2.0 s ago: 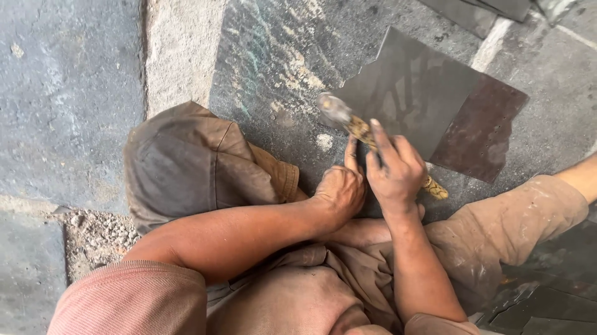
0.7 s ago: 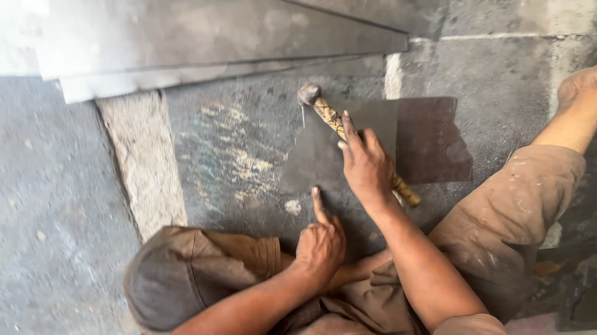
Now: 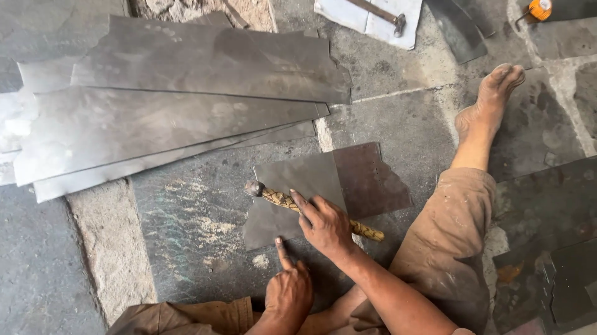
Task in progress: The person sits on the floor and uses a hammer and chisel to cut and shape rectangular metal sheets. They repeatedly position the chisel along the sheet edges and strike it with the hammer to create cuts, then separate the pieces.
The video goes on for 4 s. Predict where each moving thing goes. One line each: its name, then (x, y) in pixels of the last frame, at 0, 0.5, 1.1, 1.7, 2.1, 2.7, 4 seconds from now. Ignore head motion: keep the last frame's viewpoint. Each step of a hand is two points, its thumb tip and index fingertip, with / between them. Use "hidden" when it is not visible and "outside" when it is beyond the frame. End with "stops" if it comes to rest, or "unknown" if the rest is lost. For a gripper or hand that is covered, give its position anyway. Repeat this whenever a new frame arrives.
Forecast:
ball-peen hammer with yellow patterned handle: (306, 208) (303, 212) (308, 248) (335, 310) stops
dark steel chisel: hidden hidden (314, 282) (239, 236) (227, 235) (226, 225) hidden
reddish-brown metal template sheet: (371, 180) (371, 180) (371, 180) (368, 184) (340, 196) (314, 211) (282, 218)
left hand: (299, 271)/(291, 269) (303, 283)/(297, 272) (316, 293)/(312, 283) (248, 243)/(231, 246) (239, 234)/(237, 242) (236, 235)/(227, 235) (233, 253)/(237, 233)
right hand: (303, 216)/(295, 190) (303, 219)/(295, 196) (301, 250)/(298, 225) (340, 223)/(375, 192) (316, 253)/(335, 213) (362, 219)/(371, 205) (322, 245)/(320, 216)

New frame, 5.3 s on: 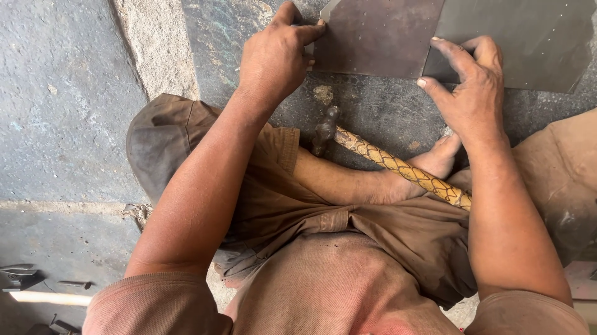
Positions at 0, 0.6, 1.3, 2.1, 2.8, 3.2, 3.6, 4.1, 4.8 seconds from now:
ball-peen hammer with yellow patterned handle: (390, 163) (390, 163) (390, 163) (390, 163) (390, 163) (390, 163) (390, 163) (390, 163) (359, 250)
reddish-brown metal template sheet: (376, 33) (384, 29) (381, 27) (383, 28) (381, 26) (385, 30) (392, 27) (387, 23) (387, 23)
left hand: (310, 57)/(321, 26) (311, 60)/(324, 28) (309, 51)/(322, 23) (310, 58)/(323, 27) (309, 58)/(322, 24) (300, 51)/(320, 21) (309, 47)/(340, 37) (329, 50)/(336, 47) (329, 40)/(332, 37)
right hand: (421, 89)/(435, 49) (424, 84)/(437, 43) (423, 89)/(435, 47) (421, 85)/(436, 46) (420, 87)/(435, 48) (420, 85)/(435, 46) (420, 83)/(434, 43) (456, 212)/(498, 188) (394, 316)/(405, 294)

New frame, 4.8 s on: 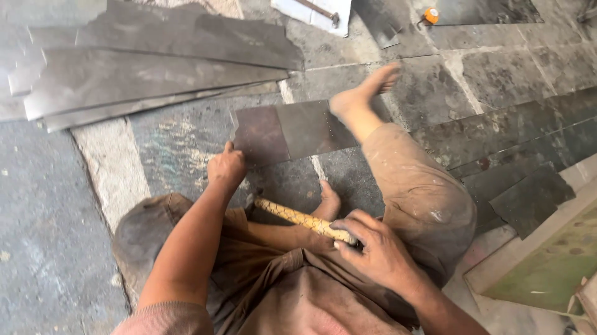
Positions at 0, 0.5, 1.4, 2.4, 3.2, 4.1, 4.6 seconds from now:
ball-peen hammer with yellow patterned handle: (298, 218) (299, 219) (287, 231) (296, 164) (287, 211) (335, 190) (332, 202)
dark steel chisel: hidden hidden (217, 162) (162, 149) (183, 141) (191, 134) (177, 138)
left hand: (236, 160)/(237, 162) (234, 161)/(242, 159) (200, 144)/(219, 161) (174, 149)/(157, 141) (190, 140)/(176, 136) (196, 133)/(186, 127) (184, 134)/(172, 128)
right hand: (340, 245)/(334, 224) (333, 250)/(325, 222) (302, 243)/(294, 223) (333, 215)/(335, 176) (273, 197)/(276, 188) (279, 199)/(283, 194) (285, 203)/(285, 194)

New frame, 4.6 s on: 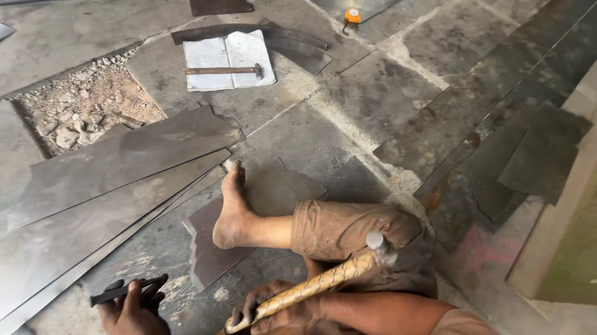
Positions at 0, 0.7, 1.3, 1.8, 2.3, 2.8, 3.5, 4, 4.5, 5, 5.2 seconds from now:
ball-peen hammer with yellow patterned handle: (317, 284) (330, 307) (334, 313) (331, 316) (335, 316) (322, 267) (305, 231) (274, 255) (273, 257) (294, 250) (314, 249)
dark steel chisel: (129, 289) (120, 302) (121, 299) (120, 296) (123, 297) (157, 271) (182, 298) (214, 282) (217, 277) (223, 275) (222, 272)
left hand: (134, 283)/(121, 281) (127, 294)/(111, 298) (132, 290)/(114, 295) (134, 287)/(115, 294) (138, 286)/(123, 297) (169, 266)/(155, 264) (193, 297)/(182, 295) (220, 273)/(214, 273) (223, 273)/(217, 271) stops
right hand: (255, 333)/(252, 321) (255, 330)/(251, 323) (255, 334)/(250, 326) outside/(249, 331) (253, 334)/(248, 325) (260, 301)/(259, 294) (307, 266)/(311, 270) (293, 285)/(289, 254) (301, 288)/(293, 267) (320, 295)/(312, 269) (325, 290)/(322, 274)

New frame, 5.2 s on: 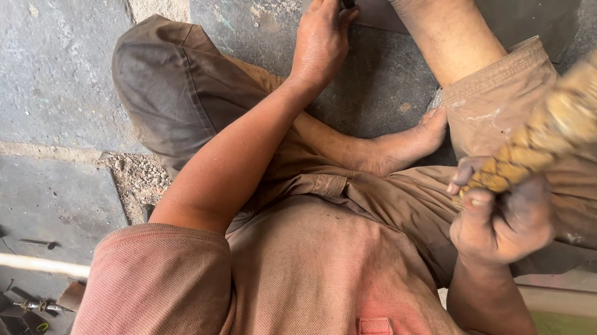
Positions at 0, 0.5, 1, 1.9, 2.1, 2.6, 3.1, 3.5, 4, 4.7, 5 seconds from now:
ball-peen hammer with yellow patterned handle: (541, 135) (434, 49) (477, 47) outside (562, 28) (447, 24) (478, 11) (552, 3) (443, 5) outside outside
dark steel chisel: (347, 5) outside outside outside outside outside outside outside outside outside outside
left hand: (349, 9)/outside outside outside outside outside outside outside outside outside stops
right hand: (475, 188)/(487, 164) (440, 131)/(462, 98) (452, 132)/(472, 98) (550, 155)/(589, 101) (495, 115)/(507, 87) (450, 110)/(472, 78) (462, 110)/(483, 70) (487, 118)/(509, 73) (447, 88)/(479, 55) (489, 101)/(512, 54) (513, 117)/(543, 67)

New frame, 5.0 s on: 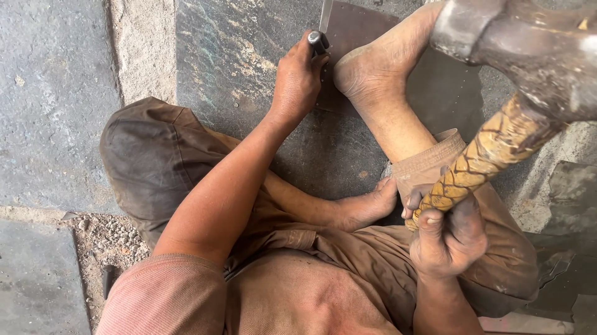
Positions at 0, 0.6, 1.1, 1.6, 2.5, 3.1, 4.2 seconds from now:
ball-peen hammer with yellow patterned handle: (490, 149) (385, 104) (405, 104) (477, 126) (400, 96) (496, 109) (491, 93)
dark steel chisel: (318, 43) (325, 45) (320, 28) (326, 31) (321, 23) (324, 23) (333, 11)
left hand: (323, 54)/(320, 40) (327, 54)/(325, 36) (326, 41)/(323, 27) (328, 44)/(326, 27) (328, 35)/(324, 27) (329, 33)/(324, 24) (336, 23)/(332, 8)
right hand: (431, 209)/(446, 173) (390, 166)/(413, 141) (400, 178)/(412, 149) (426, 195)/(431, 168) (398, 166)/(412, 142) (432, 197)/(443, 160) (440, 182)/(449, 150)

